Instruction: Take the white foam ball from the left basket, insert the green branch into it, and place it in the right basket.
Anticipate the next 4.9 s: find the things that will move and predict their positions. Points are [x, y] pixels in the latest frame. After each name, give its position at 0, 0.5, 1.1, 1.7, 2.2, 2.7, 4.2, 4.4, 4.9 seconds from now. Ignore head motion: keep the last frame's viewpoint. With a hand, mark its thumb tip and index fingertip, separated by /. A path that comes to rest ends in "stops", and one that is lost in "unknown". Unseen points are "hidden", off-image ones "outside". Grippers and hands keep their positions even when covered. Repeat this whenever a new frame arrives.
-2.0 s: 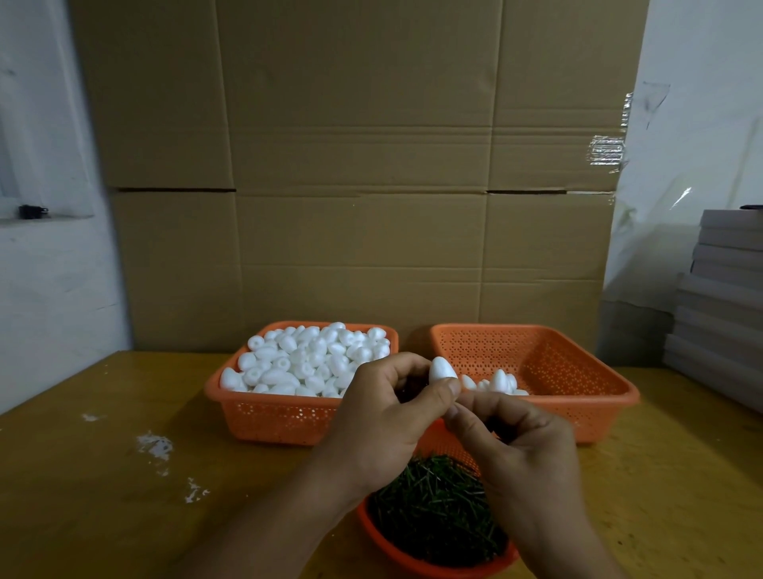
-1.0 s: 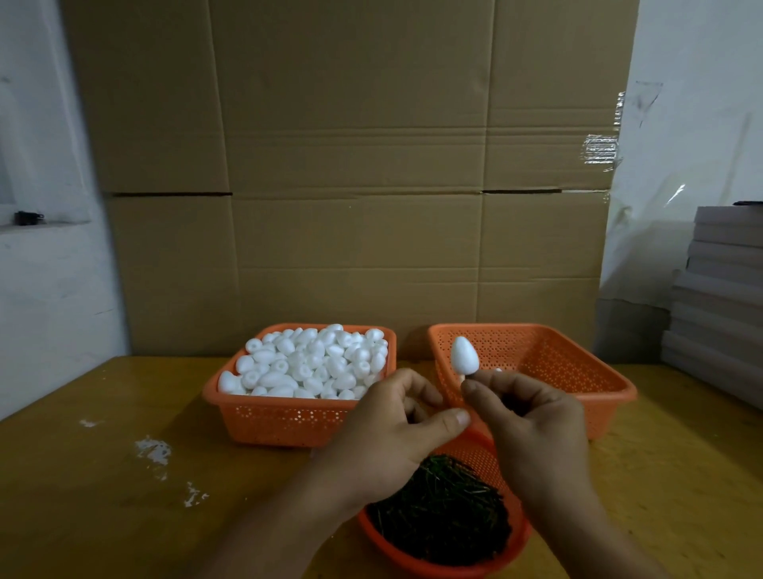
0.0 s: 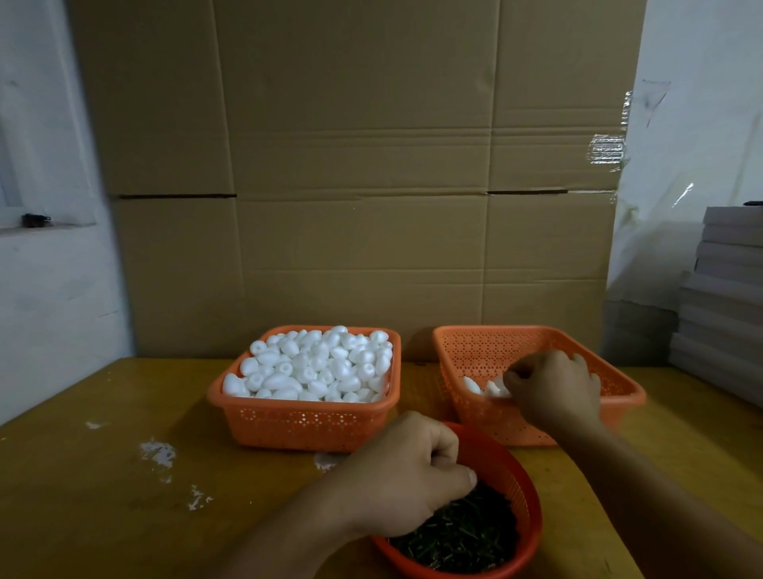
white foam ball: hidden hidden hidden hidden hidden [387, 356] [409, 392] [410, 393] [400, 397]
left hand: [478, 470]/[431, 478] [405, 410]/[415, 410] [365, 399]/[337, 399] [349, 408]/[345, 403] [362, 346]/[347, 373] [394, 339]/[398, 345] [419, 373]/[415, 403] [419, 371]/[417, 402] [413, 365]/[403, 407]
right hand: [511, 372]/[506, 384] [466, 409]/[463, 395] [450, 438]/[444, 419] [447, 441]/[443, 416] [448, 440]/[445, 415] [446, 438]/[444, 412] [425, 490]/[437, 484] [434, 472]/[444, 485] [443, 425]/[443, 416]

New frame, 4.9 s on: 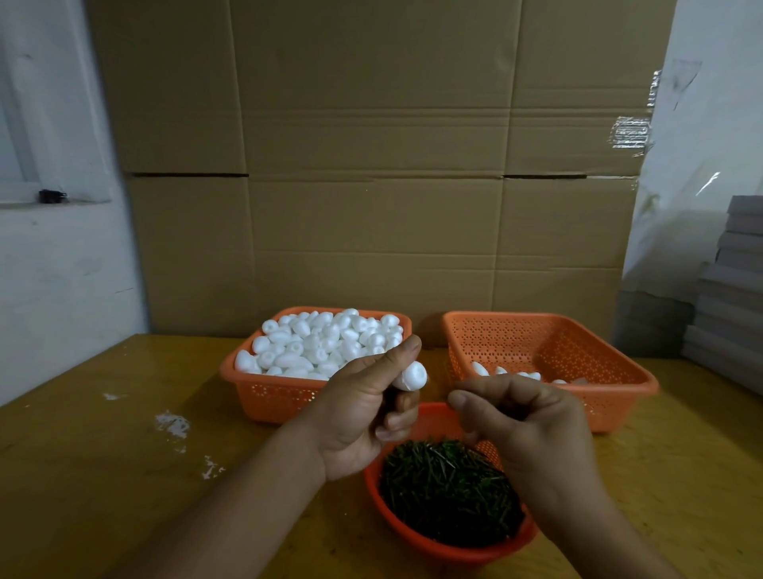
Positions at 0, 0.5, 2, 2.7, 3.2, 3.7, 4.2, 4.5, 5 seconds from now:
white foam ball: [411, 376] [411, 384] [432, 386] [436, 371] [442, 368] [503, 348] [507, 365] [523, 379] [523, 379]
left hand: [425, 346]/[414, 386] [426, 345]/[408, 391] [456, 370]/[447, 391] [452, 375]/[453, 381] [471, 388]/[460, 375] [491, 462]/[468, 460] [495, 472]/[471, 468] [494, 466]/[454, 475] [418, 399]/[418, 398]
right hand: [454, 405]/[454, 396] [460, 401]/[449, 382] [444, 401]/[442, 398] [455, 400]/[443, 396] [455, 395]/[443, 400] [511, 352]/[519, 381] [502, 361]/[534, 378] [519, 355]/[530, 384] [475, 397]/[462, 386]

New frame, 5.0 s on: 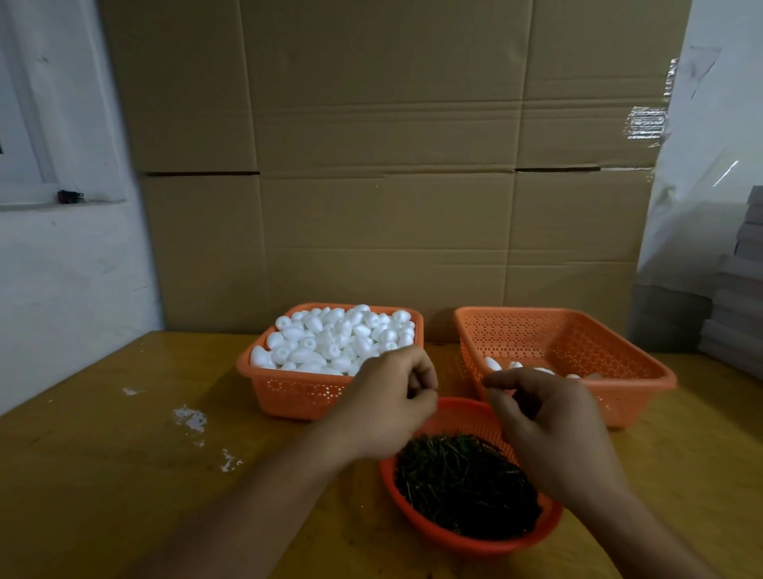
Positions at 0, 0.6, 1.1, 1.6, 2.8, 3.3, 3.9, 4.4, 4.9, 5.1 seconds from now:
white foam ball: hidden hidden hidden hidden [457, 374] [440, 355] [425, 353] [417, 356] [431, 374] [437, 379]
left hand: [433, 393]/[433, 392] [384, 351]/[378, 345] [380, 369]/[377, 349] [382, 337]/[376, 332] [458, 383]/[470, 359] [442, 332]/[467, 352] [429, 319]/[431, 361] [430, 317]/[415, 371] [450, 335]/[422, 382] [457, 338]/[432, 386]
right hand: [490, 391]/[477, 381] [480, 413]/[469, 404] [485, 409]/[472, 399] [479, 415]/[469, 406] [447, 488]/[471, 481] [451, 479]/[459, 470] [456, 441]/[461, 456] [446, 423]/[448, 433] [463, 401]/[450, 389] [461, 401]/[447, 389]

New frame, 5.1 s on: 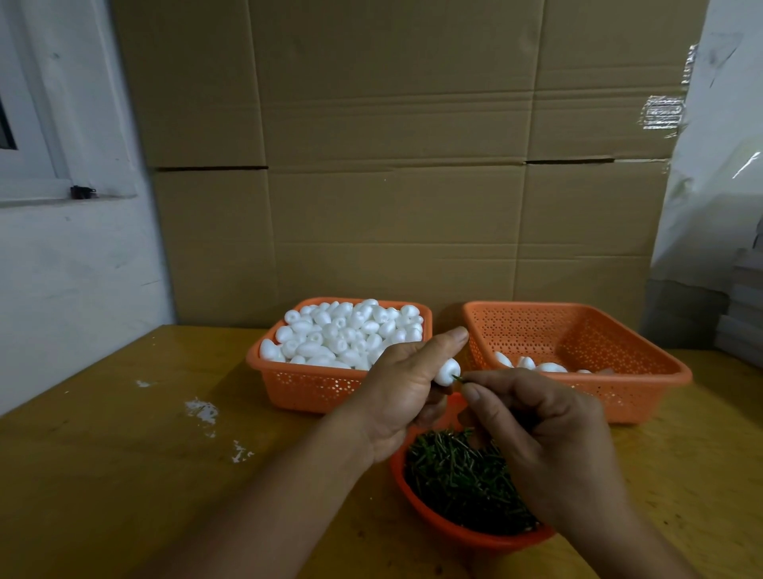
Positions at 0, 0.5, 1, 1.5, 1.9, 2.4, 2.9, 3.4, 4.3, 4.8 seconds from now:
white foam ball: [447, 372] [455, 376] [460, 380] [463, 381] [469, 370] [480, 355] [481, 355] [484, 351] [531, 353] [525, 362]
left hand: [468, 332]/[442, 379] [475, 336]/[457, 384] [479, 339]/[459, 390] [481, 347]/[451, 383] [481, 345]/[458, 359] [487, 356]/[484, 361] [488, 355]/[485, 361] [485, 349]/[489, 357] [529, 430]/[520, 434] [522, 437]/[478, 447]
right hand: [471, 395]/[458, 382] [470, 399]/[465, 390] [471, 397]/[471, 395] [471, 395]/[465, 387] [478, 391]/[471, 385] [486, 384]/[480, 395] [484, 384]/[480, 397] [487, 381]/[483, 393] [524, 345]/[558, 376] [545, 353]/[550, 378]

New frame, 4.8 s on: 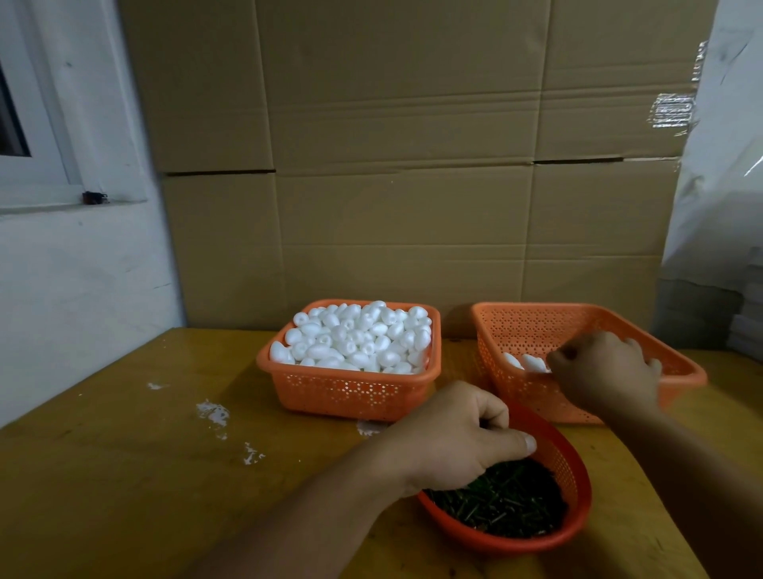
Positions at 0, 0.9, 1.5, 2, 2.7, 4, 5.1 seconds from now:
white foam ball: hidden hidden hidden hidden [410, 315] [468, 378] [463, 375]
left hand: [535, 439]/[491, 449] [398, 348]/[390, 359] [420, 368]/[403, 360] [417, 368]/[397, 338] [410, 320]/[419, 316] [482, 361]/[469, 379] [478, 338]/[461, 384]
right hand: [556, 354]/[561, 380] [497, 415]/[489, 405] [496, 417]/[490, 410] [499, 417]/[493, 412] [493, 420]/[489, 415] [467, 468]/[470, 461] [504, 389]/[501, 384]

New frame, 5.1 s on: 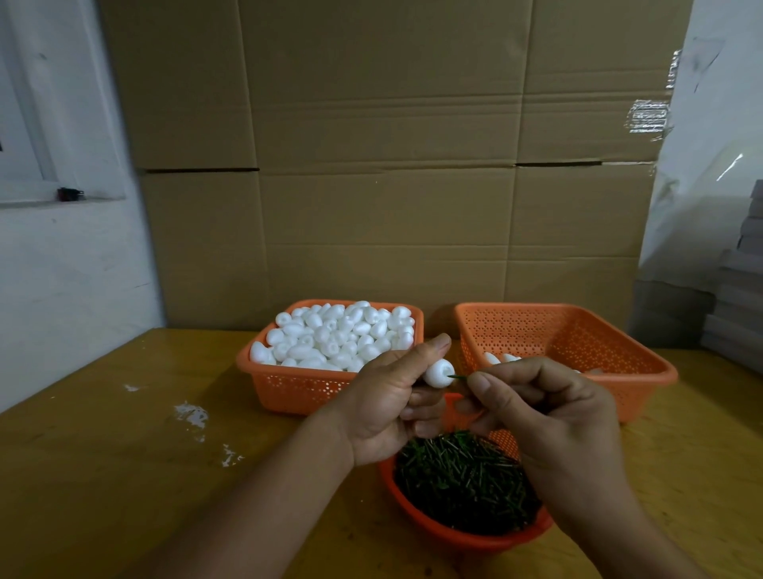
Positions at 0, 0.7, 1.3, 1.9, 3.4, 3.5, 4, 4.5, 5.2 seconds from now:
white foam ball: [439, 374] [439, 377] [442, 381] [449, 386] [468, 353] [470, 353] [473, 353] [496, 350] [529, 340]
green branch: [458, 377] [451, 382] [452, 386] hidden [472, 375] [473, 375] [474, 377] [500, 368] [536, 355]
left hand: [454, 338]/[437, 383] [457, 337]/[439, 387] [471, 340]/[446, 390] [475, 351]/[448, 387] [472, 355]/[481, 370] [473, 356]/[483, 370] [478, 351]/[486, 372] [465, 374]/[468, 368] [477, 400]/[482, 403]
right hand: [477, 388]/[474, 383] [465, 396]/[462, 391] [456, 397]/[459, 401] [457, 399]/[455, 412] [474, 384]/[469, 397] [476, 383]/[471, 398] [475, 383]/[467, 400] [502, 376]/[499, 382] [539, 363]/[536, 354]

